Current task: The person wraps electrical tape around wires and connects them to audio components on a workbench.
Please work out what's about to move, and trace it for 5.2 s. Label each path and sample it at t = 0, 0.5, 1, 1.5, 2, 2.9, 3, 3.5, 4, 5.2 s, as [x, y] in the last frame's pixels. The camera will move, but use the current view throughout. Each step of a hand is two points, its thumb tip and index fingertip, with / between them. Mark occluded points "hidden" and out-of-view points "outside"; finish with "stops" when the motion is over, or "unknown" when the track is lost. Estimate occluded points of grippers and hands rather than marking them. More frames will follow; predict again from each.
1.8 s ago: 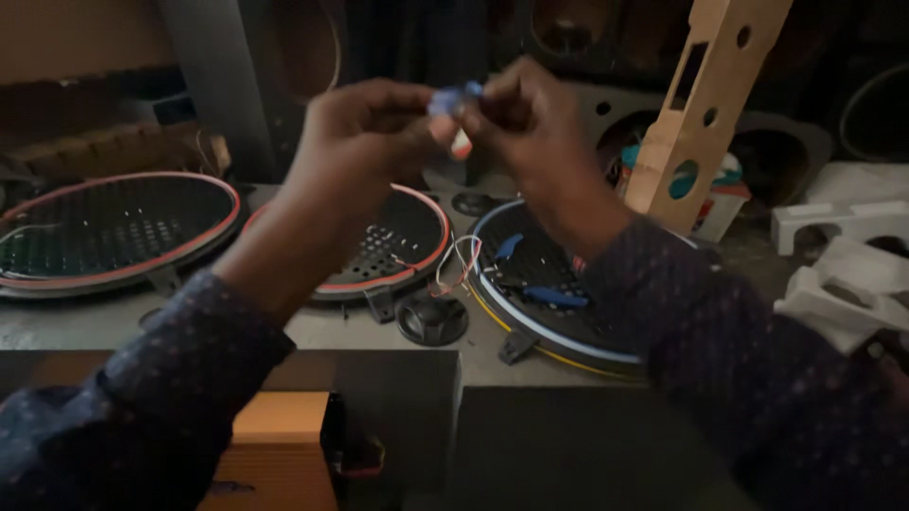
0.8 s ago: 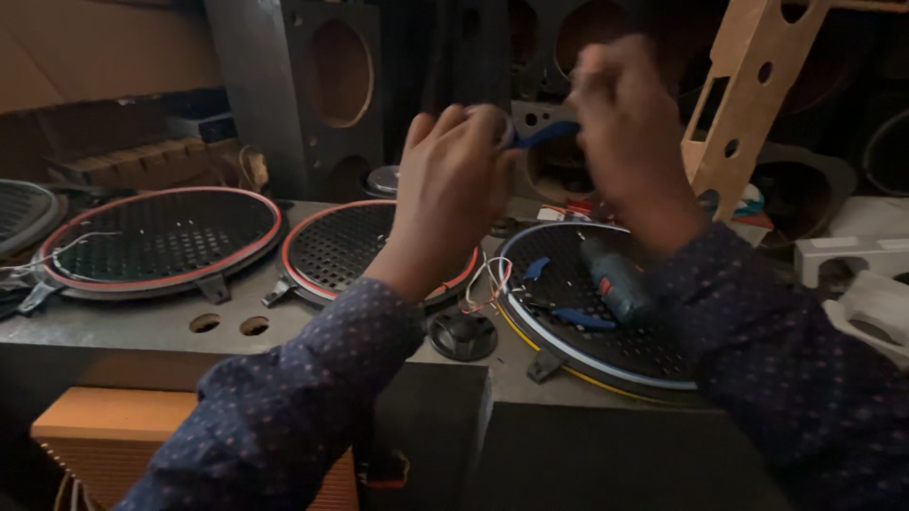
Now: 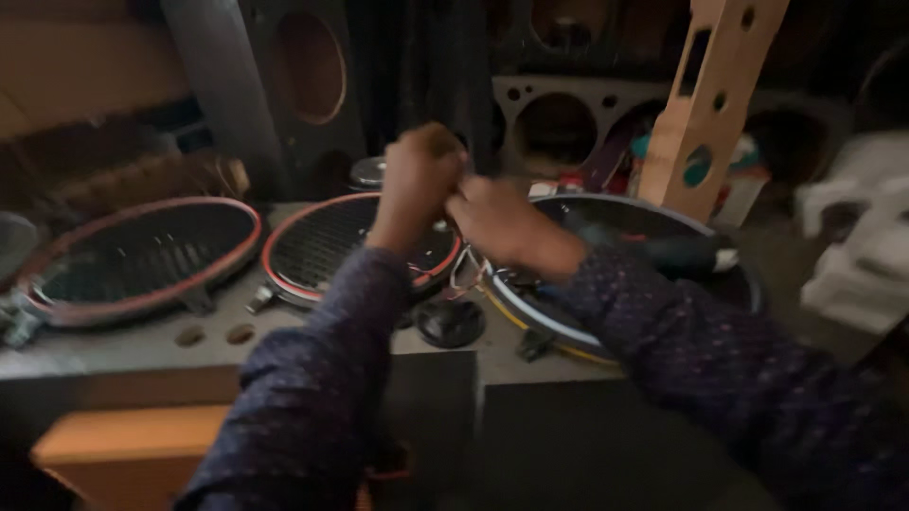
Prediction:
red and white wires: [467, 267] [467, 267] [494, 251] [462, 250] [452, 251] [467, 245] [467, 245] [468, 243] [475, 242] [479, 246]
strip of blue tape: [486, 169] [480, 199] [508, 176] [492, 226] [484, 239] [481, 244] [479, 247] [470, 258] [480, 253] [488, 254]
left hand: [458, 138]/[453, 134] [366, 235]/[351, 238] [476, 223]/[477, 230] [462, 263]/[461, 234] [440, 259]/[457, 230] [474, 262]/[473, 230] [475, 262]/[473, 229] [478, 266]/[470, 226] [495, 275]/[478, 227] [493, 276]/[485, 226]
right hand: [446, 205]/[449, 205] [465, 169]/[463, 198] [505, 170]/[499, 178] [500, 225]/[509, 209] [478, 249]/[505, 225] [483, 251]/[501, 220] [480, 250]/[506, 214] [483, 261]/[510, 209] [490, 265]/[510, 221] [497, 244]/[492, 247]

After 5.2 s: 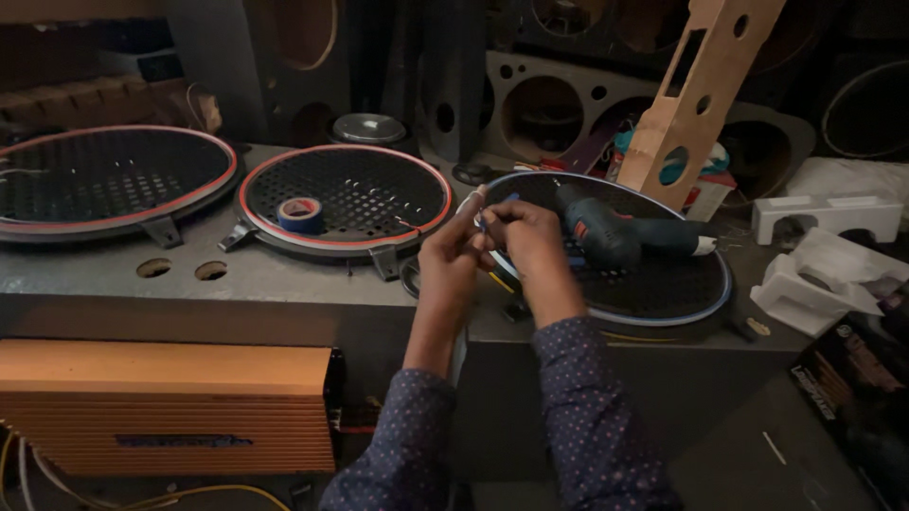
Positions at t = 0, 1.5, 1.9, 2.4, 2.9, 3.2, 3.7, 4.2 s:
left hand: [483, 243]/[482, 192] [485, 234]/[483, 203] [484, 236]/[488, 227] [479, 235]/[477, 225] [479, 244]/[481, 205] [476, 238]/[472, 197] stops
right hand: [489, 214]/[484, 216] [490, 214]/[493, 220] [495, 216]/[496, 221] [491, 216]/[489, 218] [483, 217]/[478, 222] [487, 224]/[509, 206] [472, 233]/[504, 199] [487, 221]/[515, 204]

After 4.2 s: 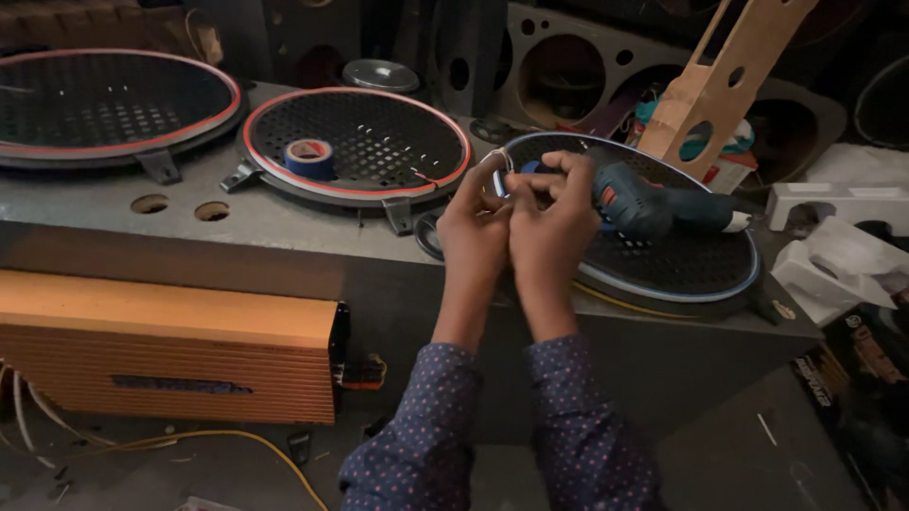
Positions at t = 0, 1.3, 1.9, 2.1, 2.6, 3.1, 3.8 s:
blue electrical tape roll: [310, 158] [310, 158] [329, 159] [335, 160] [392, 101] outside [583, 21]
red and white wires: [501, 168] [502, 181] [471, 186] [482, 188] stops
left hand: [513, 201]/[498, 154] [478, 202]/[483, 165] [310, 163]/[307, 137] [328, 150]/[329, 132] [467, 52]/[460, 40] [483, 44]/outside [544, 85]/[533, 32]
right hand: [514, 178]/[548, 160] [518, 170]/[518, 169] [470, 172]/[489, 171] [473, 178]/[484, 152] [458, 3]/[465, 6] outside outside

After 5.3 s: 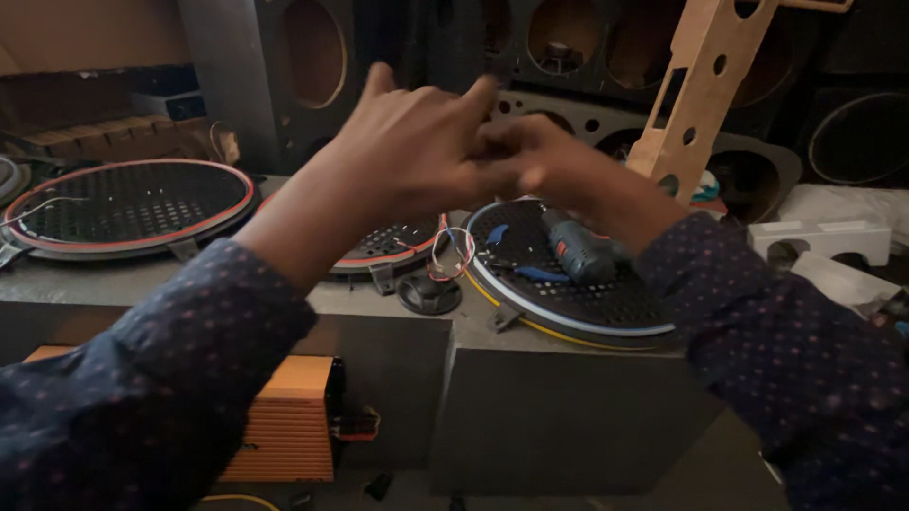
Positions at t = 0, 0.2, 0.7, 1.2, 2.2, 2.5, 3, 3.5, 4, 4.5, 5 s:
red and white wires: [453, 251] [453, 251] [453, 251] [451, 249] [446, 244] [447, 241] [454, 235] stops
strip of blue tape: hidden hidden [482, 185] [491, 196] [470, 228] [465, 227] [471, 225] [468, 231] [455, 243] [453, 241] [468, 244]
left hand: [507, 164]/[461, 126] [477, 98]/[437, 116] [342, 173]/[332, 172] [475, 214]/[470, 203] [448, 247]/[456, 237] [440, 237]/[458, 232] [456, 243]/[462, 228] [454, 245]/[454, 221] [458, 249]/[458, 223] [464, 260]/[453, 216] [467, 254]/[458, 215]
right hand: [474, 174]/[468, 174] [432, 177]/[431, 184] [445, 161]/[453, 187] [493, 175]/[497, 190] [473, 226]/[482, 213] [461, 233]/[480, 213] [468, 239]/[480, 216] [457, 237]/[503, 206] [465, 242]/[497, 201] [457, 256]/[486, 218] [459, 246]/[482, 232]

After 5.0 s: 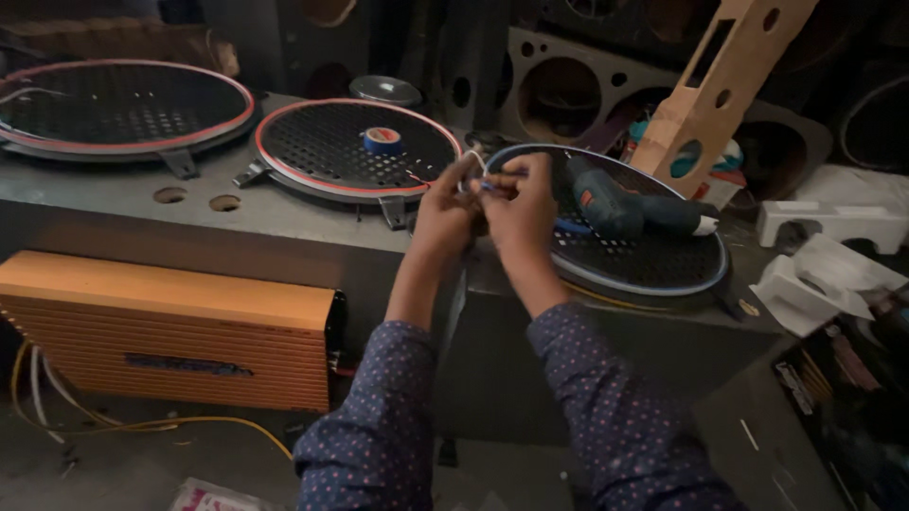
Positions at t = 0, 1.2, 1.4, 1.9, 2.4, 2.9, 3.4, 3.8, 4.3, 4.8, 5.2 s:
red and white wires: [474, 165] [477, 177] [478, 179] [471, 184] [476, 188] [472, 181] [483, 183] [481, 183] [473, 183] stops
strip of blue tape: [486, 185] [492, 180] [493, 184] [509, 184] [513, 180] [487, 183] [491, 187] [494, 189] [499, 186] [504, 183] [508, 180]
left hand: [484, 195]/[477, 152] [494, 189]/[486, 196] [492, 187]/[490, 193] [482, 198]/[482, 203] [486, 206]/[492, 207] [473, 205]/[472, 203] [492, 199]/[488, 186] [489, 196]/[496, 190] [482, 195]/[487, 191] [480, 194]/[478, 200] [481, 199]/[482, 203]
right hand: [476, 186]/[502, 173] [500, 178]/[495, 186] [501, 188]/[492, 193] [498, 187]/[517, 179] [489, 189]/[525, 167] [472, 186]/[512, 165] [504, 180]/[509, 181] [499, 178]/[497, 181] [493, 188]/[492, 187] [490, 188]/[487, 191] [491, 182]/[503, 173]

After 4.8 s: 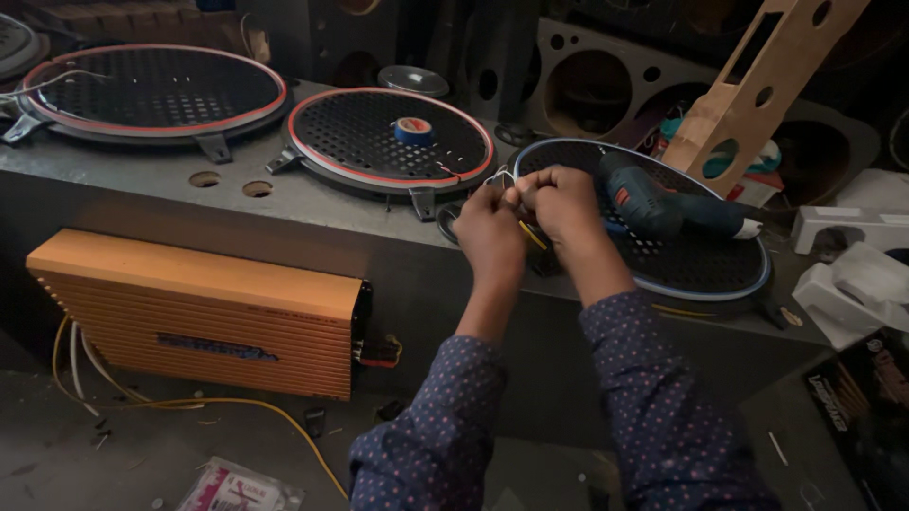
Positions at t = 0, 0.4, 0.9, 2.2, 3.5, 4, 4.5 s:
red and white wires: [501, 179] [501, 179] [504, 181] [505, 191] [525, 172] stops
left hand: [510, 188]/[507, 195] [511, 194]/[512, 198] [521, 195]/[515, 200] [448, 135]/[429, 118] outside outside [533, 6]/outside
right hand: [521, 182]/[517, 186] [521, 176]/[534, 167] [535, 175]/[556, 168] [517, 167]/[562, 142] outside outside/[543, 15] [557, 28]/[534, 61]

